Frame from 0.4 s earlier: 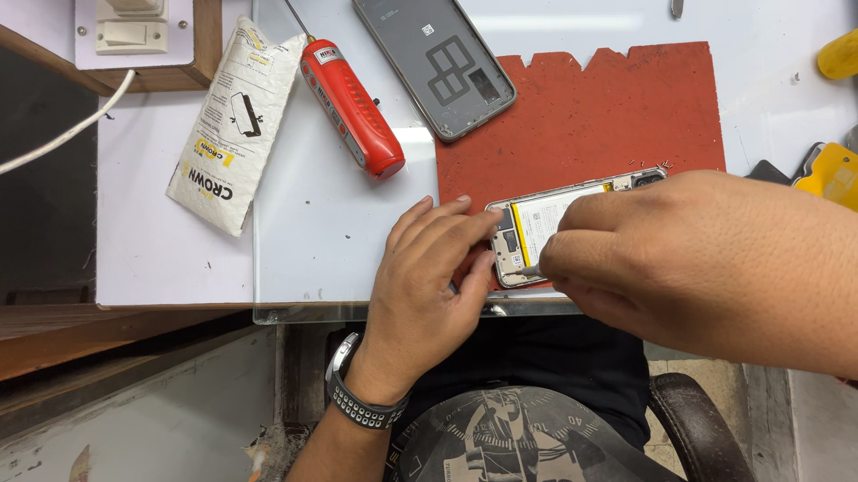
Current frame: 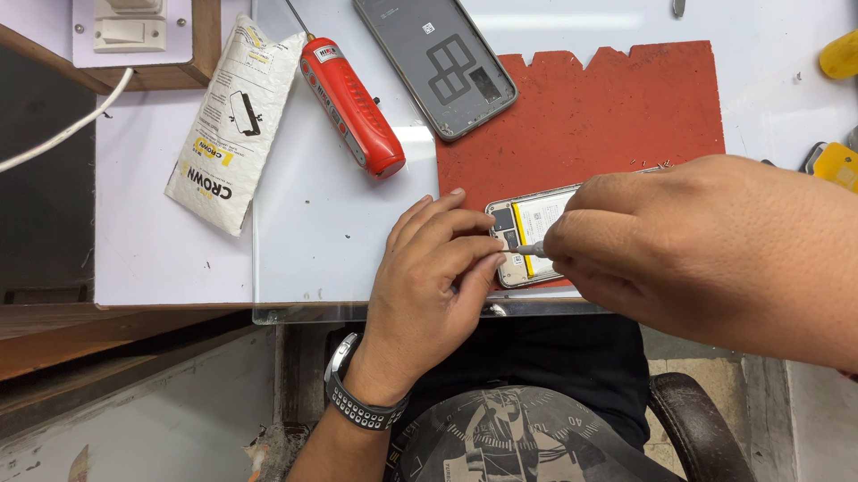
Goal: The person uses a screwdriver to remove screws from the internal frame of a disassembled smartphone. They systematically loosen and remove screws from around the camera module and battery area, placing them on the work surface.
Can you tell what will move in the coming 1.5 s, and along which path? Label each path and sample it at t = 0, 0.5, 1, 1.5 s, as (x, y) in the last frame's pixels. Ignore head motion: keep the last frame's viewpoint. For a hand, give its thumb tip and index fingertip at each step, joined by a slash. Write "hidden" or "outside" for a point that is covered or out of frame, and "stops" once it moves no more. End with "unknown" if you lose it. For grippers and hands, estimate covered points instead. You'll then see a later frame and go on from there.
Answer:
small silver screwdriver: (534, 249) (535, 277) (524, 277) (538, 277)
left hand: (501, 258)/(500, 249) (494, 255)/(498, 236) (489, 253)/(494, 232) (485, 255)/(490, 233)
right hand: (574, 292)/(569, 253) (560, 302)/(590, 280) (569, 311)/(590, 288) (565, 305)/(561, 260)

